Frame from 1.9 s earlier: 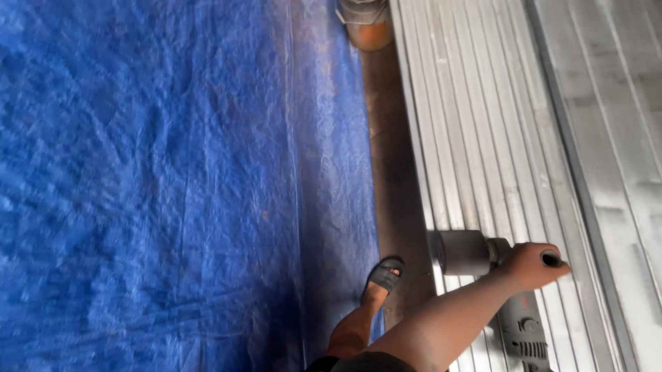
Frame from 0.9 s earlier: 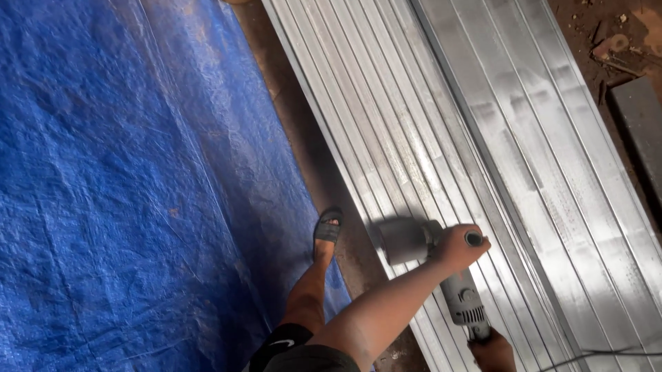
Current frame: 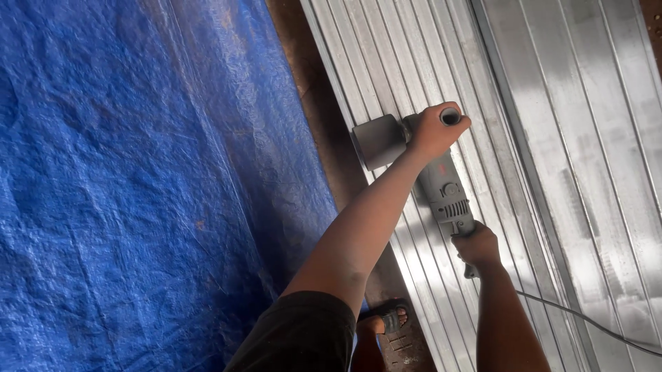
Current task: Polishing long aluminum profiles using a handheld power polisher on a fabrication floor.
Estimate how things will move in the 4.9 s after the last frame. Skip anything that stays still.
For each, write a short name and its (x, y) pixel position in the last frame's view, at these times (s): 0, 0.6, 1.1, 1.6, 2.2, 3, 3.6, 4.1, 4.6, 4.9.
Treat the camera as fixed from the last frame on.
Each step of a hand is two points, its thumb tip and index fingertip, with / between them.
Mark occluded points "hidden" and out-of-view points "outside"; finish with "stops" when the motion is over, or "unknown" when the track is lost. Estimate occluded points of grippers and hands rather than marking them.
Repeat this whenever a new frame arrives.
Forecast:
gray corded drum polisher: (433, 172) (477, 277) (480, 290) (441, 175) (454, 222) (486, 250) (471, 142) (500, 225) (534, 290) (525, 236)
left hand: (465, 118)/(458, 126) (524, 247)/(510, 256) (526, 259)/(516, 267) (475, 122)/(469, 123) (486, 175)/(476, 185) (536, 215)/(524, 223) (513, 80)/(506, 87) (558, 193)/(554, 181) (594, 263)/(579, 271) (580, 195)/(567, 205)
right hand: (454, 238)/(465, 230) (491, 343)/(494, 337) (490, 358)/(493, 353) (455, 241)/(470, 232) (470, 280)/(484, 271) (492, 315)/(500, 307) (482, 215)/(490, 209) (504, 292)/(510, 289) (541, 358)/(544, 355) (535, 303)/(539, 299)

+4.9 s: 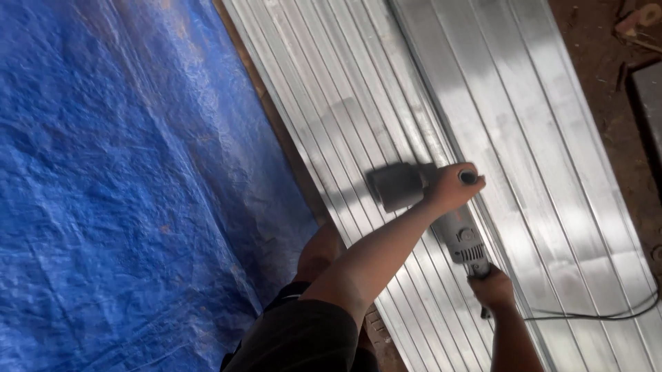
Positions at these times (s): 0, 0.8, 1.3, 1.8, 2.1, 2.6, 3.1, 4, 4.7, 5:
gray corded drum polisher: (453, 217) (430, 134) (481, 246) (499, 233) (480, 181) (438, 101) (469, 162) (470, 184) (427, 74) (434, 118)
left hand: (484, 176)/(475, 186) (461, 78)/(454, 84) (519, 211)/(507, 218) (547, 196)/(532, 203) (520, 131)/(509, 140) (463, 35)/(452, 44) (522, 113)/(513, 117) (527, 140)/(521, 139) (466, 5)/(457, 12) (474, 54)/(460, 65)
right hand: (471, 279)/(478, 275) (456, 200)/(464, 193) (496, 307)/(501, 301) (515, 299)/(519, 299) (499, 247)/(507, 245) (467, 171)/(472, 170) (476, 229)/(479, 231) (468, 250)/(478, 250) (437, 153)/(442, 155) (439, 191)/(448, 193)

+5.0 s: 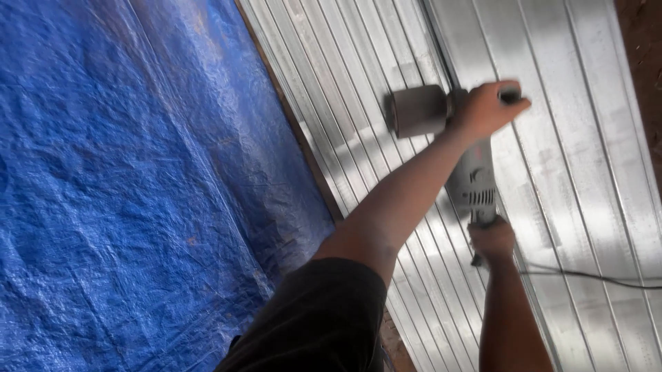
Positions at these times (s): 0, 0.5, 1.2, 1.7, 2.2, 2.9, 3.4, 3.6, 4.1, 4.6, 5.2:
gray corded drum polisher: (473, 155) (483, 238) (465, 133) (444, 50) (440, 81) (438, 180) (432, 72) (424, 38) (442, 104) (460, 209) (416, 83)
left hand: (530, 100)/(511, 109) (543, 210)/(534, 214) (525, 77)/(515, 81) outside (490, 2)/(483, 11) (483, 136)/(472, 144) outside/(465, 4) outside (489, 38)/(476, 46) (498, 169)/(494, 171) outside/(435, 13)
right hand: (470, 226)/(479, 227) (476, 302)/(483, 298) (466, 207)/(479, 204) (450, 141)/(458, 143) (450, 166)/(458, 167) (444, 248)/(448, 248) (455, 153)/(461, 152) (450, 121)/(453, 120) (455, 179)/(459, 181) (474, 278)/(484, 271) (438, 156)/(451, 153)

